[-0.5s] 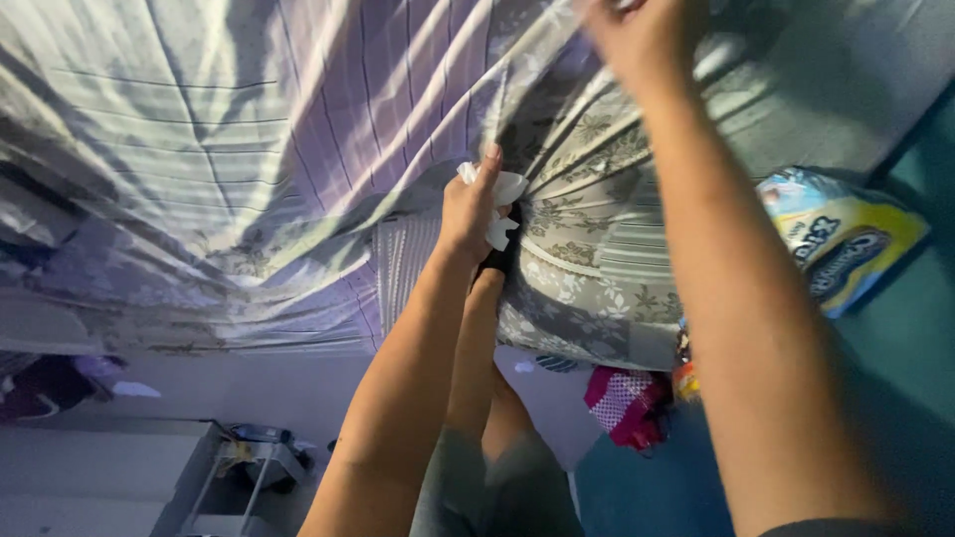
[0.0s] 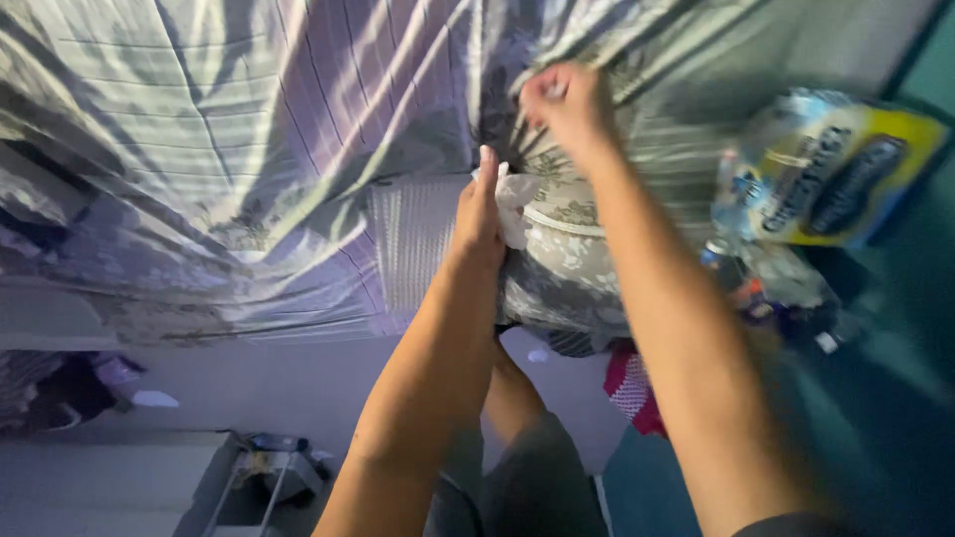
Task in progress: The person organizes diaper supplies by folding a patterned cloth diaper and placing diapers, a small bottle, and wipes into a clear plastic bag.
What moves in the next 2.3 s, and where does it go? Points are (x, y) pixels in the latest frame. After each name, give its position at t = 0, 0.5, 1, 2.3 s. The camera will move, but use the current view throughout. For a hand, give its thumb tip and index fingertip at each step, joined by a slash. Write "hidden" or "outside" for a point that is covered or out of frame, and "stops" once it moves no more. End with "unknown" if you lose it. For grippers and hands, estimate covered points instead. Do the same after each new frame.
crumpled white tissue: (510, 204) (535, 376) hidden (335, 513)
left hand: (483, 151)/(516, 169) (516, 343)/(556, 347) outside (326, 498)/(348, 488)
right hand: (524, 99)/(530, 99) (530, 470)/(526, 433) outside outside/(332, 499)

